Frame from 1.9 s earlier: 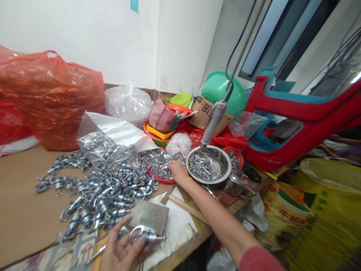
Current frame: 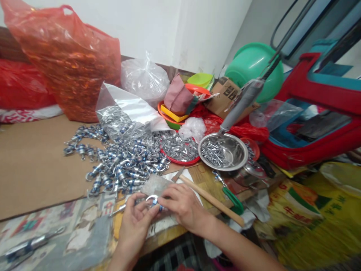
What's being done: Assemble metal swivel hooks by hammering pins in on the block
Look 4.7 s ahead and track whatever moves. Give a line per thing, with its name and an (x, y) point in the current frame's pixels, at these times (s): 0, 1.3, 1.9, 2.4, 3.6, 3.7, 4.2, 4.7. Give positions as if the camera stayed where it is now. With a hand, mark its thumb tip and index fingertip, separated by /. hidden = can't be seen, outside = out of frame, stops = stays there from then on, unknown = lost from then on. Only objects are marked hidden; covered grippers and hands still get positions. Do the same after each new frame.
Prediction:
wooden-handled hammer: (208, 196) (70, 94) (206, 207) (205, 208) (203, 201) stops
blue-banded metal swivel hook: (157, 203) (160, 203) (160, 206) (158, 205) (162, 205) (162, 206) (163, 204) (166, 210)
left hand: (160, 205)/(145, 197) (164, 205)/(147, 197) (159, 205)/(145, 197) (160, 205)/(145, 197) (158, 205)/(157, 205) (157, 204)/(156, 204) (159, 205)/(158, 199) (162, 213)/(164, 203)
right hand: (165, 203)/(155, 203) (74, 93)/(76, 108) (194, 205)/(176, 194) (197, 207)/(179, 196) (180, 154)/(178, 150) (177, 150)/(177, 148) (174, 162)/(172, 165) (172, 204)/(170, 201)

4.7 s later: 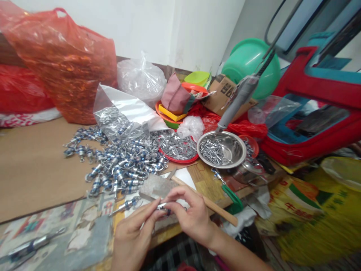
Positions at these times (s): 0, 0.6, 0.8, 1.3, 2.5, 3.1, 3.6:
wooden-handled hammer: (204, 200) (204, 200) (204, 200) (204, 200) (204, 200) (204, 200) (192, 191)
blue-banded metal swivel hook: (164, 208) (162, 211) (161, 209) (157, 206) (153, 202) stops
left hand: (160, 211)/(162, 202) (158, 208)/(159, 206) (158, 209)/(159, 208) (157, 209)/(146, 191) (155, 204)/(141, 195) stops
right hand: (169, 202)/(167, 199) (174, 223)/(161, 222) (172, 224)/(160, 220) (167, 194)/(163, 191) (161, 195)/(157, 196) (149, 200)/(149, 199) (185, 191)/(184, 179)

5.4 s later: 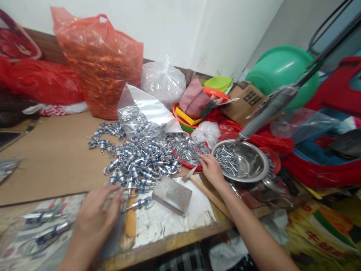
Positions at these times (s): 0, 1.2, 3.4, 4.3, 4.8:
blue-banded metal swivel hook: (141, 203) (173, 196) (167, 189) (171, 195) (168, 202)
heap of metal swivel hooks: (137, 162) (137, 162) (141, 168) (138, 164) (134, 169)
left hand: (119, 195)/(118, 189) (169, 198)/(167, 190) (134, 131)/(132, 127) (120, 153)/(105, 141) (95, 186)/(81, 172)
right hand: (202, 165)/(197, 160) (177, 189)/(174, 188) (183, 190)/(180, 189) stops

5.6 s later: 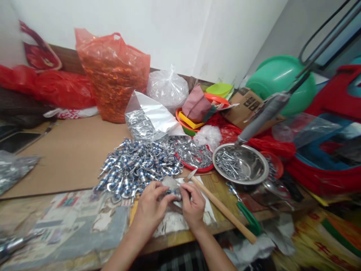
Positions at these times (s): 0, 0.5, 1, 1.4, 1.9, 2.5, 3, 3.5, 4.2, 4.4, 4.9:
blue-banded metal swivel hook: (172, 195) (173, 196) (171, 200) (175, 208) (176, 211) (172, 207) (173, 204) (175, 205) (174, 204) stops
left hand: (175, 195)/(174, 189) (170, 199)/(174, 191) (170, 202)/(174, 200) (173, 203)/(174, 205) (174, 207)/(175, 210) (172, 201)/(161, 184) (175, 201)/(160, 187) (174, 205)/(172, 203) (173, 203)/(165, 203) (173, 203)/(158, 199) (173, 203)/(158, 197)
right hand: (184, 189)/(180, 187) (177, 190)/(174, 193) (175, 198)/(172, 199) (184, 223)/(173, 219) (186, 225)/(177, 224) (190, 181)/(186, 181) (194, 158)/(195, 155) (195, 156)/(192, 156) (180, 196)/(176, 199) (185, 203)/(178, 204) (177, 197)/(175, 200)

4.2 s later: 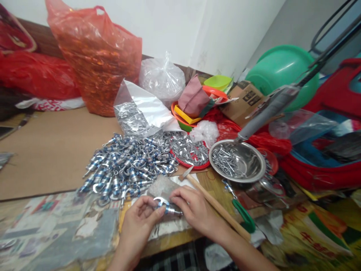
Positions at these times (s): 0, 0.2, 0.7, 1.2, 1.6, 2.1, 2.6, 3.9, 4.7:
wooden-handled hammer: (215, 205) (215, 205) (215, 205) (215, 205) (215, 205) (208, 202) (209, 222) (210, 206) (210, 206)
left hand: (166, 207)/(157, 207) (165, 207)/(149, 203) (165, 207)/(149, 200) (165, 208)/(148, 201) (165, 207)/(148, 200) (165, 208)/(148, 201) (166, 209)/(147, 199) (165, 204)/(167, 196) (165, 204)/(167, 209)
right hand: (174, 199)/(168, 202) (178, 206)/(171, 208) (170, 200)/(168, 203) (169, 198)/(162, 193) (167, 199)/(160, 195) (204, 202)/(200, 188) (203, 220)/(190, 204) (181, 183)/(176, 183) (181, 219)/(169, 216)

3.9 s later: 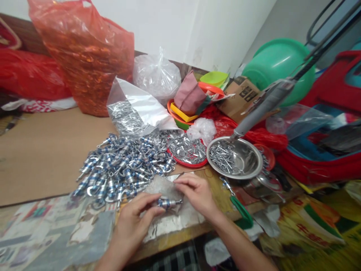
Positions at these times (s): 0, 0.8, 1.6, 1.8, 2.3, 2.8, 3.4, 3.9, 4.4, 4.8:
blue-banded metal swivel hook: (166, 202) (164, 208) (165, 209) (166, 212) (163, 209) (161, 208) (163, 209) (165, 210) (165, 211) (162, 206)
left hand: (161, 205)/(164, 196) (161, 205)/(163, 210) (164, 205)/(151, 184) (165, 208)/(150, 185) (161, 206)/(143, 184) (161, 205)/(144, 183) (161, 207)/(143, 185) (160, 206)/(142, 184) (162, 206)/(152, 189) (159, 201)/(158, 200)
right hand: (177, 182)/(173, 183) (178, 220)/(165, 218) (190, 161)/(186, 160) (191, 159)/(185, 156) (168, 203)/(165, 207) (170, 208)/(164, 215) (195, 196)/(193, 184) (210, 208)/(200, 192) (202, 209)/(195, 192) (196, 167)/(192, 166)

